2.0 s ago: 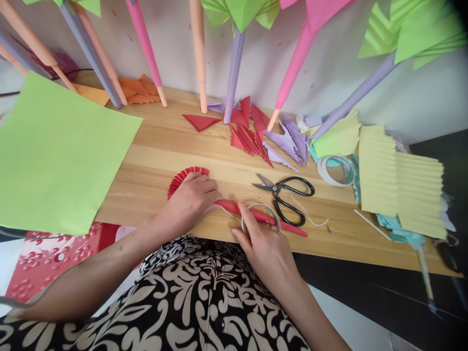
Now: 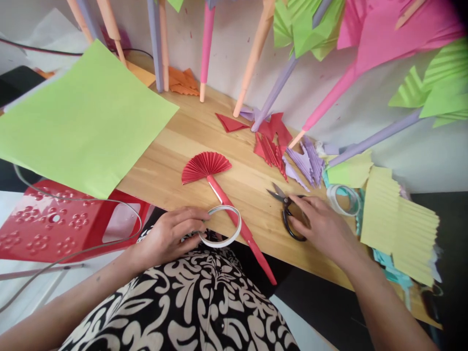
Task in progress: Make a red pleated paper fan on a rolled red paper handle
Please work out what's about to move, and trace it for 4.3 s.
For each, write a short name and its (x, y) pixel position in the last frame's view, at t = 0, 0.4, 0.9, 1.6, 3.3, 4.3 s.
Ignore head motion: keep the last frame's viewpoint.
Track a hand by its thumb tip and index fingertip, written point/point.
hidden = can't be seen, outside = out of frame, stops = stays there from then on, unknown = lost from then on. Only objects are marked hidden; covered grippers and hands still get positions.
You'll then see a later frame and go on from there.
black scissors: (290, 208) (270, 216) (239, 216) (238, 217) hidden (271, 236)
thin white tape roll: (221, 226) (204, 231) (200, 238) (195, 237) (212, 252) (335, 200)
left hand: (203, 233)/(205, 232) (194, 232)/(197, 230) (192, 234)/(197, 229) (178, 230)/(184, 228) (176, 228)/(186, 223) (255, 206)/(270, 192)
right hand: (291, 215)/(289, 196) (263, 222)/(265, 200) (236, 220)/(238, 200) (236, 220)/(238, 201) unknown

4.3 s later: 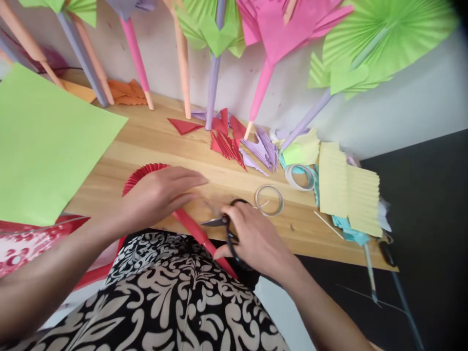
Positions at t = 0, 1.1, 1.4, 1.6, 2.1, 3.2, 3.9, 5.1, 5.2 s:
red pleated paper fan with rolled handle: (179, 214) (156, 184) (165, 185) (165, 185) (165, 185) (174, 173) (202, 152) (197, 165) (195, 163)
black scissors: (230, 224) (312, 214) (294, 224) (296, 225) (309, 197) (277, 190) stops
left hand: (198, 198)/(212, 182) (199, 196)/(206, 188) (263, 218)/(273, 210) (272, 217)/(279, 206) (298, 263)/(309, 268) (145, 201)/(162, 196) (200, 129)/(206, 138) (192, 133)/(195, 142) (188, 130)/(192, 138)
right hand: (216, 245)/(224, 215) (298, 212)/(303, 199) (293, 225)/(289, 207) (302, 228)/(296, 208) (311, 198)/(304, 176) (192, 185)/(189, 179) (202, 136)/(191, 149) (195, 149)/(187, 161) (193, 150)/(185, 163)

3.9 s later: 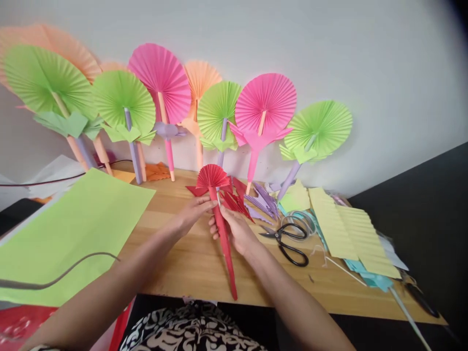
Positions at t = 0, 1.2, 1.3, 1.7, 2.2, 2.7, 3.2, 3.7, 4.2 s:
red pleated paper fan with rolled handle: (219, 214) (215, 225) (213, 224) (217, 219) (213, 214) (218, 219) (219, 221) stops
left hand: (220, 202)/(223, 205) (213, 204)/(214, 209) (210, 202)/(212, 206) (208, 194)/(223, 201) (212, 199)/(217, 204) (217, 207)/(221, 205) (219, 209)/(222, 207) stops
right hand: (221, 206)/(212, 214) (215, 214)/(209, 225) (214, 216)/(208, 226) (218, 212)/(212, 218) (225, 206)/(216, 221) (222, 212)/(218, 210) stops

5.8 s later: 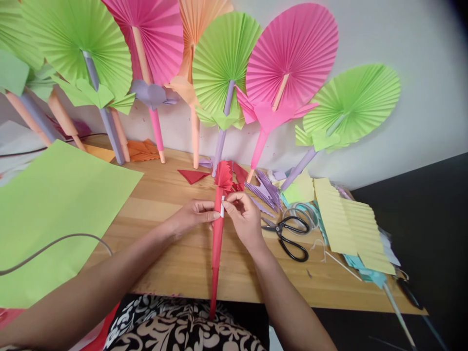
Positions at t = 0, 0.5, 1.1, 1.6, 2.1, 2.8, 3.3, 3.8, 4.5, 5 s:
left hand: (224, 216)/(227, 216) (226, 218)/(226, 221) (223, 214)/(226, 215) (219, 204)/(222, 197) (215, 199)/(216, 200) (216, 201)/(218, 203) (217, 201)/(217, 204) (219, 202)/(215, 204) (218, 202)/(215, 205) (216, 199)/(218, 201)
right hand: (225, 201)/(228, 202) (228, 200)/(227, 202) (231, 200)/(226, 201) (219, 206)/(218, 201) (223, 203)/(218, 202) stops

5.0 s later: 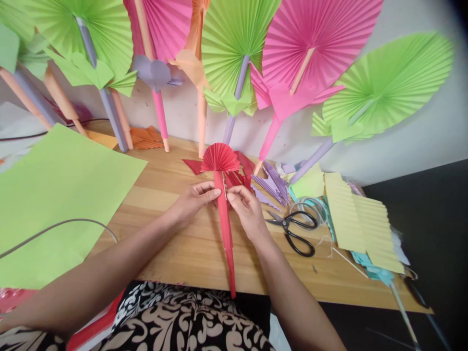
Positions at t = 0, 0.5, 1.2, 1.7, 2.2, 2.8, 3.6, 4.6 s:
red pleated paper fan with rolled handle: (223, 209) (227, 211) (224, 218) (232, 217) (242, 214) (240, 209) (240, 215) (229, 201)
large green paper sheet: (62, 201) (62, 201) (62, 201) (62, 201) (62, 201) (73, 198) (93, 192) (93, 192)
left hand: (223, 191)/(225, 193) (220, 186)/(226, 192) (222, 188)/(216, 197) (215, 183)/(220, 192) (177, 298)/(191, 271) (118, 239)/(112, 223) (247, 194)/(246, 192) (232, 178)/(240, 185)
right hand: (228, 193)/(226, 197) (222, 199)/(220, 200) (218, 206)/(218, 215) (225, 197)/(220, 205) (236, 190)/(228, 194) (236, 188)/(228, 192) (236, 191)/(232, 204) (229, 193)/(228, 205)

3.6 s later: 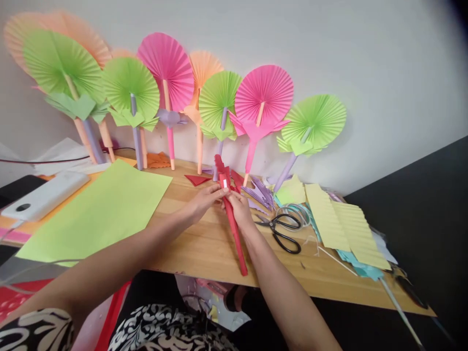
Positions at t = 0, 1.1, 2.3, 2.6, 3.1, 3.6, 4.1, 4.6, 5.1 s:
red pleated paper fan with rolled handle: (229, 209) (221, 198) (217, 207) (217, 208) (217, 208) (216, 207) (216, 209) (216, 214) (219, 217)
left hand: (232, 189)/(233, 191) (222, 180)/(229, 187) (220, 197)/(220, 201) (220, 197)/(218, 201) (219, 197)/(217, 202) (219, 195)/(217, 200) (220, 197)/(217, 201) (222, 205)/(217, 207) (225, 208)/(225, 214)
right hand: (226, 190)/(224, 202) (220, 191)/(220, 203) (222, 197)/(221, 199) (222, 197)/(220, 198) (222, 197)/(220, 198) (222, 198)/(219, 197) (224, 198)/(220, 201) (260, 191)/(256, 192) (347, 338)/(345, 307)

